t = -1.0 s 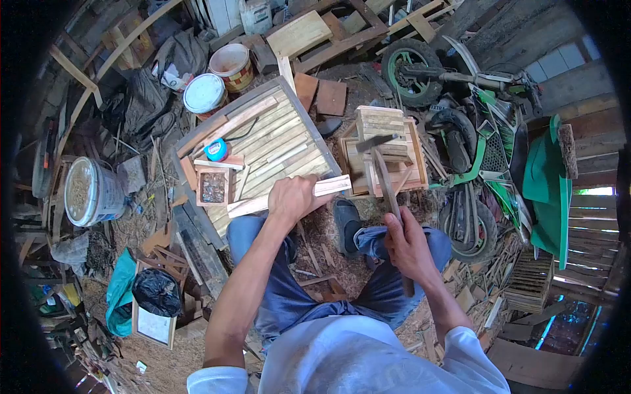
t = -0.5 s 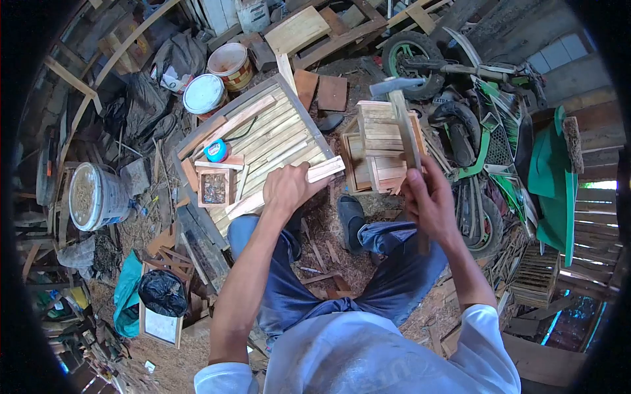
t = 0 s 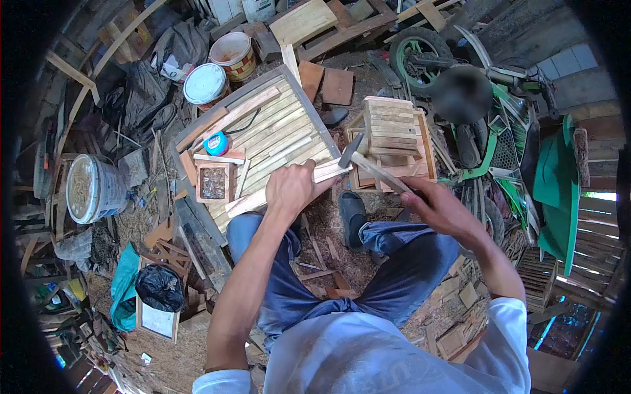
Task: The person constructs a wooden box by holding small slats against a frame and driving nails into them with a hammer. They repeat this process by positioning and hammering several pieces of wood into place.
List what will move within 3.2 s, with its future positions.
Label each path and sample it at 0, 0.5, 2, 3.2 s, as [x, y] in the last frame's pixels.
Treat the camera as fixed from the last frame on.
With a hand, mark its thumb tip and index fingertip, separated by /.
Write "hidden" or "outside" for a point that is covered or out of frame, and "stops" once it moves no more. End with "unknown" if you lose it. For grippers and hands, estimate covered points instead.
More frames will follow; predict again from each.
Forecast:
hammer with wooden handle: [386, 178] [388, 172] [377, 195] [388, 186]
left hand: [334, 177]/[307, 175] [334, 179]/[307, 175] [335, 182]/[311, 177] [339, 174]/[319, 166]
right hand: [406, 191]/[401, 179] [406, 185]/[405, 175] [384, 222]/[391, 220] [388, 214]/[397, 213]

